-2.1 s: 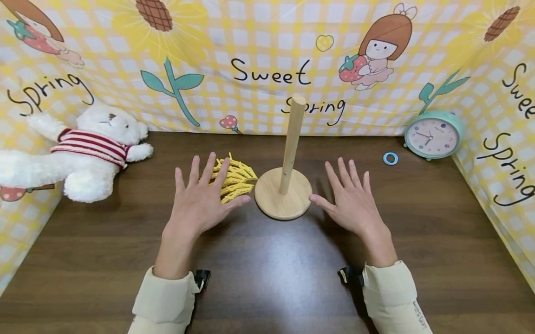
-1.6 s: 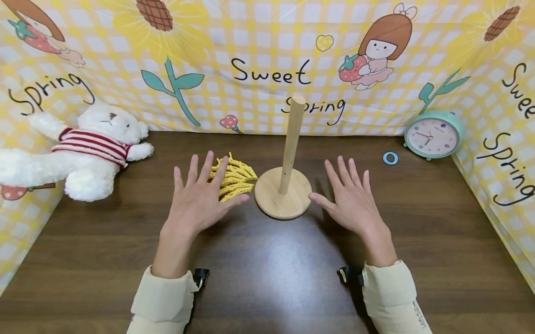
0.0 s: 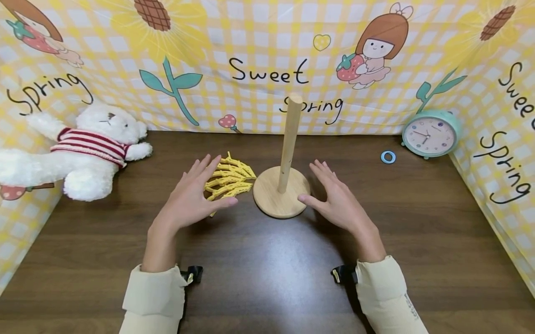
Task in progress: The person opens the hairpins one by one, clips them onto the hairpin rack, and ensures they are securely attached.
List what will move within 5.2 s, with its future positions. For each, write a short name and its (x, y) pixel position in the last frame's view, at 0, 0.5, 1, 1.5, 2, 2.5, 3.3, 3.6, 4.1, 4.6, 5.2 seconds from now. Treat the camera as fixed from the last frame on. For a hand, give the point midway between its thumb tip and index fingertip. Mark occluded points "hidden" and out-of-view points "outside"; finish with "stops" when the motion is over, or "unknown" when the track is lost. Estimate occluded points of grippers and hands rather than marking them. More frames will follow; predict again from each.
yellow branch-shaped hairpin: (229, 174) (229, 174) (229, 174) (229, 174) (229, 174) (229, 174) (226, 176) (225, 173) (238, 169) (246, 170) (252, 174)
left hand: (221, 176) (215, 178) (209, 179) (200, 182) (196, 184) (195, 185) (194, 184) (193, 178) (208, 173) (217, 175) (230, 179)
right hand: (295, 180) (291, 182) (290, 186) (289, 190) (290, 191) unknown

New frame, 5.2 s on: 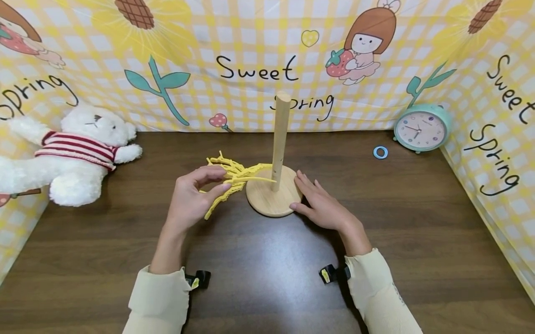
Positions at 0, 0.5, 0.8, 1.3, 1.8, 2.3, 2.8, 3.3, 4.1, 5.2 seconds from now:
left hand: (221, 179) (234, 178) (239, 177) (243, 175) (246, 174) (244, 176) (220, 178) (193, 177) (192, 172) (191, 171)

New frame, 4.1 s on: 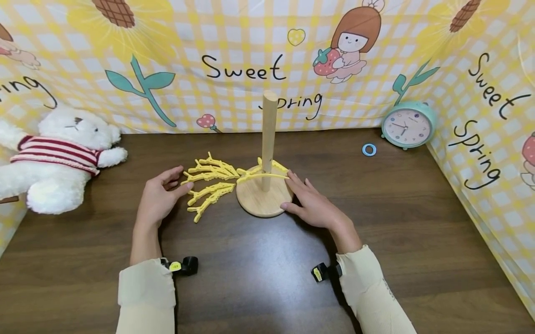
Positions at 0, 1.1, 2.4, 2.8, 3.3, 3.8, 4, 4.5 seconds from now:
yellow branch-shaped hairpin: (214, 163) (212, 168) (235, 163) (239, 163) (242, 167) (243, 170) (242, 170) (238, 171)
left hand: (180, 174) (179, 173) (204, 168) (215, 172) (232, 172) (237, 172) (237, 173) (223, 174)

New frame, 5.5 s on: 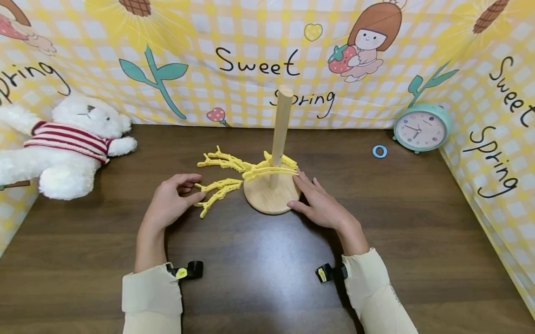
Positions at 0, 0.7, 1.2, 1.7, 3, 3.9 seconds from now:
yellow branch-shaped hairpin: (219, 184) (217, 183) (215, 168) (228, 154) (250, 164) (246, 164)
left hand: (195, 186) (192, 187) (188, 174) (198, 163) (243, 167) (212, 182)

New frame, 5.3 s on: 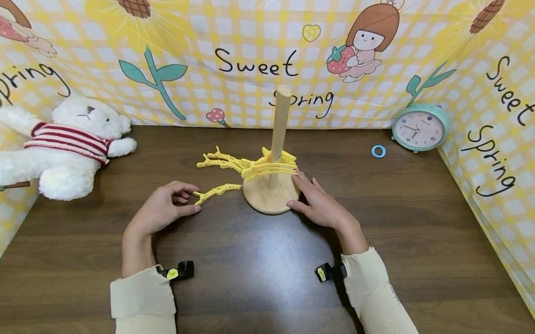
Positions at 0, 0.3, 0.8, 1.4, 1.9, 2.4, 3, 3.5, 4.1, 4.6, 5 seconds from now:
yellow branch-shaped hairpin: (217, 191) (215, 186) (212, 146) (225, 143) (235, 147) (237, 148) (250, 158) (250, 161) (248, 160) (235, 174) (214, 194)
left hand: (193, 199) (193, 196) (185, 158) (194, 150) (205, 151) (214, 157) (236, 163) (241, 164) (240, 163) (216, 157) (209, 161)

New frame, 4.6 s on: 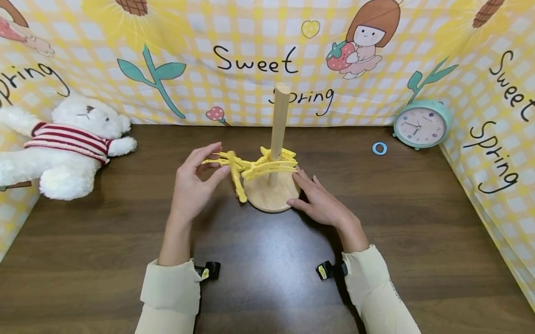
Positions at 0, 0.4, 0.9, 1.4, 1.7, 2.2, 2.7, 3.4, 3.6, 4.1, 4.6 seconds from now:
yellow branch-shaped hairpin: (235, 173) (214, 193) (214, 193) (214, 193) (214, 193) (214, 193) (212, 189) (214, 171) (213, 163) (222, 153) (232, 153)
left hand: (216, 155) (209, 159) (200, 166) (199, 179) (193, 187) (189, 194) (189, 192) (184, 175) (184, 169) (190, 156) (199, 157)

